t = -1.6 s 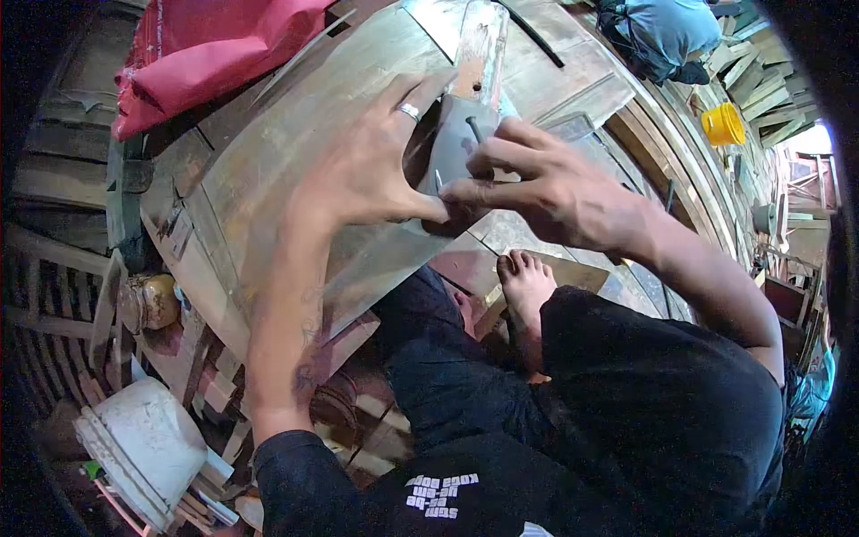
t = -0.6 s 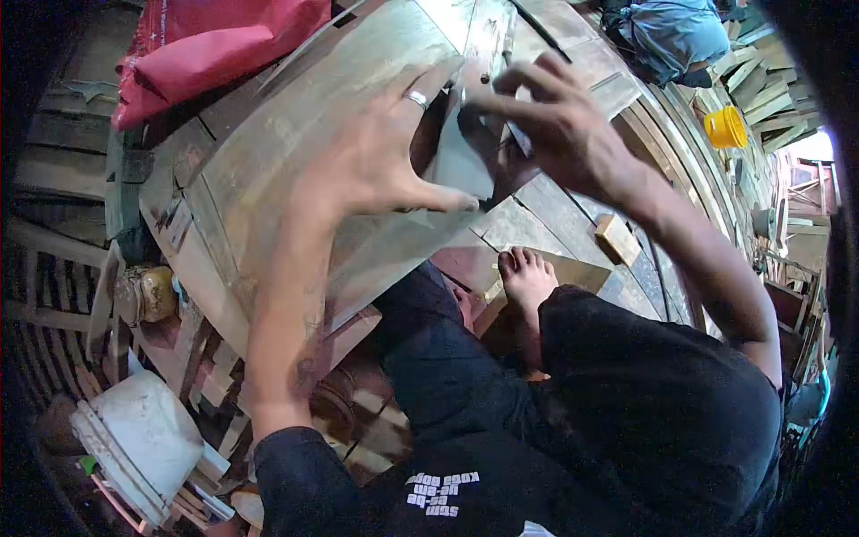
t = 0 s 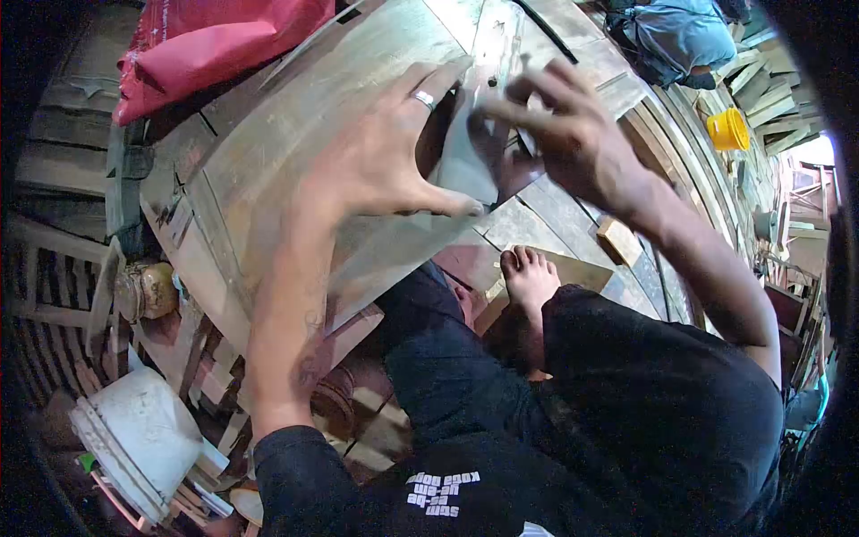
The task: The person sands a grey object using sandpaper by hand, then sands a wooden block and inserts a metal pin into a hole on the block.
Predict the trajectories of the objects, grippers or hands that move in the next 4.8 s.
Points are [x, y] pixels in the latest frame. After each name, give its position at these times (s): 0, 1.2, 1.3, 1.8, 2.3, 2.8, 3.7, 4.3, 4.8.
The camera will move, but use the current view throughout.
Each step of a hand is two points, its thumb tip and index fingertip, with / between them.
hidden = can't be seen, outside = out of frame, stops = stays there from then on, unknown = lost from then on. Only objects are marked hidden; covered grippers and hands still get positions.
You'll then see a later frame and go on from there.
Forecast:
dark wooden block with metal pins: [518, 156] [493, 196] [525, 155] [508, 180] [485, 203] [513, 164] [502, 175] [511, 166] [505, 174]
left hand: [463, 198]/[457, 59] [457, 196]/[466, 86] [461, 195]/[471, 81] [460, 194]/[470, 83] [460, 197]/[467, 85] [464, 194]/[476, 79] [464, 197]/[455, 49] stops
right hand: [523, 148]/[483, 107] [535, 188]/[477, 169] [534, 141]/[490, 111] [529, 183]/[483, 153] [529, 200]/[467, 188] [523, 164]/[479, 131] [519, 170]/[467, 145] [517, 154]/[467, 123] [515, 159]/[463, 139]

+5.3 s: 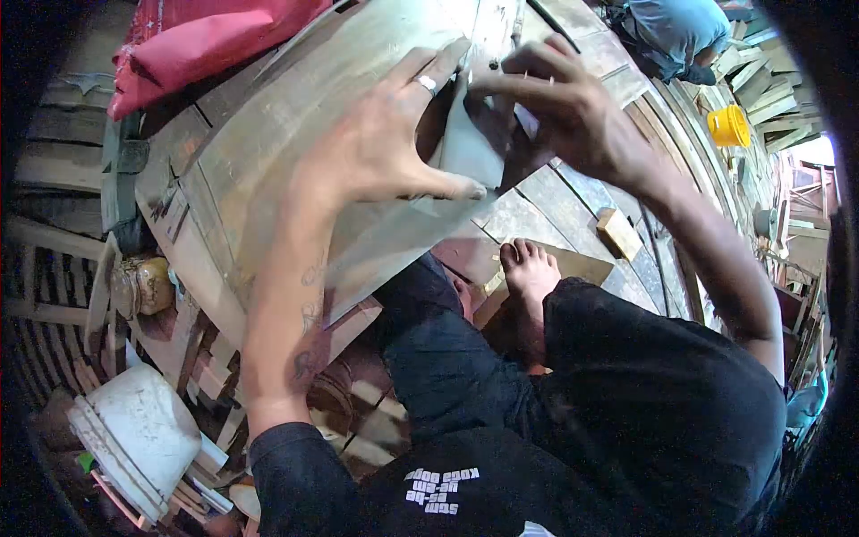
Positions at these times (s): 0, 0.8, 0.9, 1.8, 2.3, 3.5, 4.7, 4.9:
wooden stick wrapped in grey sandpaper: [471, 105] [478, 98] [479, 96] [483, 79] [490, 80] [484, 70] [486, 65] [477, 68]
dark wooden block with metal pins: [528, 134] [522, 151] [516, 160] [541, 135] [531, 136] [520, 142] [526, 127] [533, 114]
left hand: [461, 184]/[466, 43] [460, 181]/[470, 69] [459, 186]/[470, 69] [472, 164]/[474, 70] [462, 166]/[465, 68] [455, 121]/[438, 88] [452, 122]/[443, 80] [460, 118]/[437, 95]
right hand: [522, 130]/[481, 90] [531, 155]/[487, 121] [536, 162]/[486, 130] [552, 126]/[508, 93] [537, 128]/[492, 95] [520, 143]/[479, 88] [529, 124]/[474, 80] [544, 117]/[500, 58]

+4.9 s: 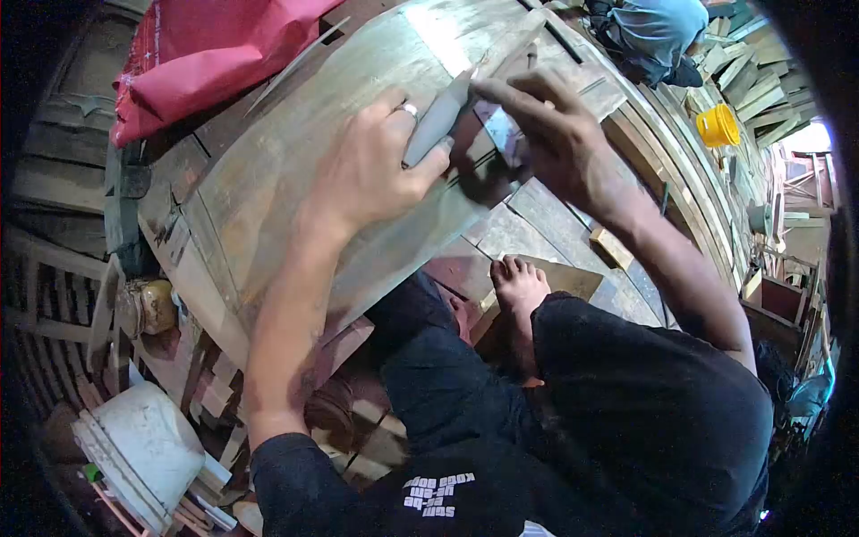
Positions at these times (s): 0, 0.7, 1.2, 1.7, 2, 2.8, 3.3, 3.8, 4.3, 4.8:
wooden stick wrapped in grey sandpaper: [454, 97] [463, 97] [463, 96] [458, 101] [457, 100] [465, 97] [476, 108] [472, 121] [477, 136] [480, 136]
dark wooden block with metal pins: [507, 138] [482, 191] [490, 178] [501, 132] [503, 137] [523, 117] [521, 134] [516, 141] [520, 146] [518, 139]
left hand: [439, 146]/[418, 125] [428, 154]/[431, 100] [440, 150]/[436, 101] [443, 154]/[437, 103] [441, 152]/[435, 103] [446, 155]/[431, 102] [478, 175]/[455, 111] [489, 206]/[470, 86] [473, 228]/[478, 103] [462, 210]/[485, 100]
right hand: [520, 139]/[472, 87] [493, 185]/[441, 150] [496, 166]/[451, 122] [514, 110]/[481, 77] [506, 149]/[472, 99] [518, 78]/[485, 55] [515, 76]/[502, 68] [492, 98]/[507, 111] [491, 100]/[506, 109] [495, 103]/[514, 101]

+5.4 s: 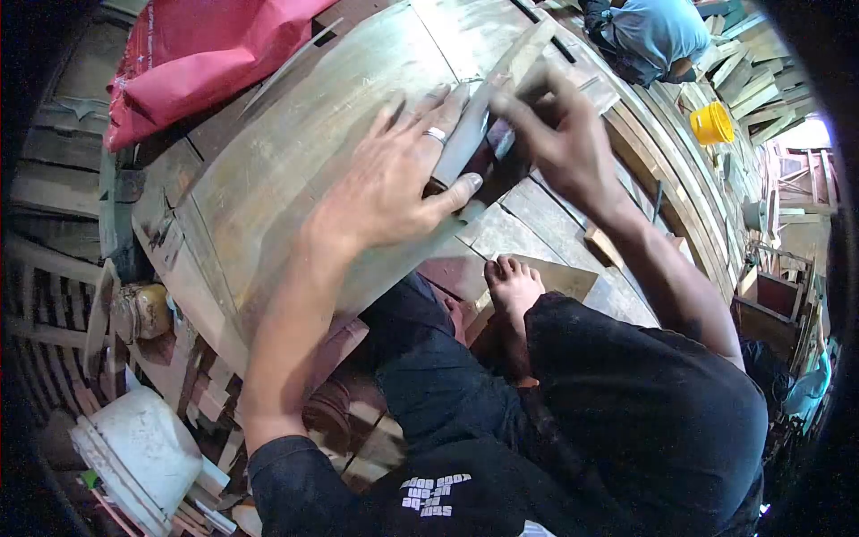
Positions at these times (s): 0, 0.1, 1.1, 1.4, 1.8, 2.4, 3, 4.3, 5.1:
wooden stick wrapped in grey sandpaper: [474, 118] [478, 114] [422, 174] [427, 170] [426, 173] [426, 178] [425, 176] [427, 154] [427, 165]
dark wooden block with metal pins: [510, 137] [512, 128] [456, 218] [460, 217] [468, 175] [463, 191] [469, 182] [458, 213] [473, 170]
left hand: [469, 185]/[454, 91] [473, 184]/[453, 99] [428, 250]/[395, 216] [429, 251]/[396, 220] [424, 250]/[395, 217] [427, 249]/[389, 217] [425, 247]/[392, 216] [426, 246]/[391, 213] [432, 245]/[391, 219]
right hand: [493, 101]/[510, 102] [501, 85]/[511, 90] [438, 217]/[428, 191] [425, 214]/[453, 202] [436, 163]/[447, 148] [431, 162]/[451, 150] [442, 157]/[459, 154] [428, 184]/[443, 166] [423, 146]/[452, 146]

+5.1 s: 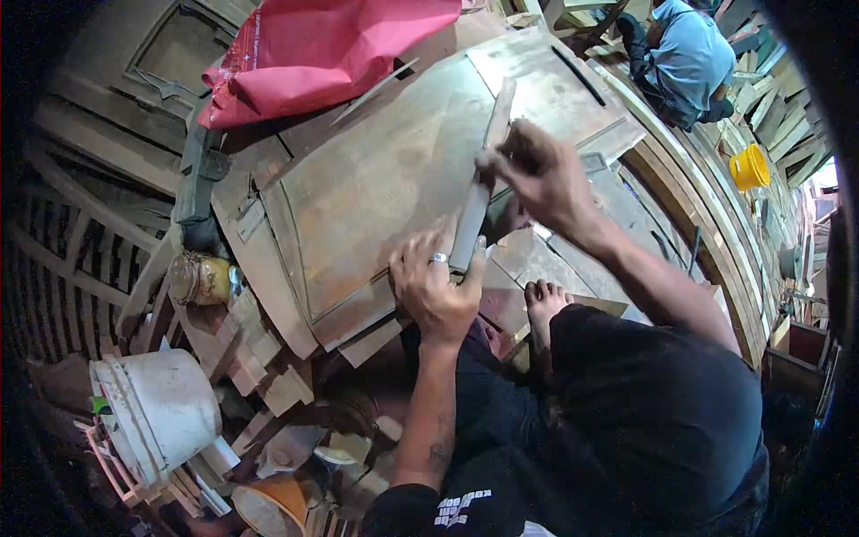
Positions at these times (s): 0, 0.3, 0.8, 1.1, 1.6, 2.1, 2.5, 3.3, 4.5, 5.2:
dark wooden block with metal pins: [515, 185] [512, 186] [517, 189] [519, 191] [521, 193] [501, 219] [509, 192] [510, 199] [519, 188] [495, 233]
right hand: [479, 163]/[500, 167] [477, 169]/[497, 166] [477, 178]/[486, 166] [483, 170]/[497, 161] [488, 165]/[505, 168] [476, 203]/[497, 197] [480, 168]/[498, 168] [484, 182]/[498, 176] [483, 173]/[494, 166] [470, 215]/[483, 193]

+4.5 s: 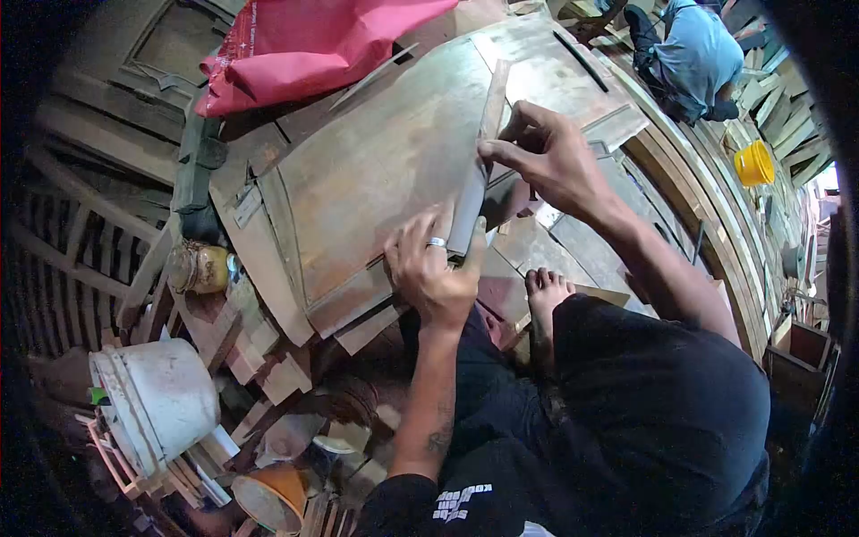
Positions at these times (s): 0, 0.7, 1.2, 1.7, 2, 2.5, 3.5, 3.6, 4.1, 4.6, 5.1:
dark wooden block with metal pins: [518, 172] [493, 217] [519, 174] [516, 173] [518, 172] [498, 204] [516, 182] [493, 212] [517, 174] [517, 171] [495, 217]
right hand: [481, 156]/[493, 149] [467, 198]/[481, 176] [482, 145]/[488, 137] [483, 149]/[492, 144] [487, 141]/[508, 145] [471, 184]/[488, 171] [479, 153]/[488, 144] [462, 202]/[468, 172] [481, 144]/[487, 137] [480, 144]/[490, 141] [461, 198]/[477, 185]

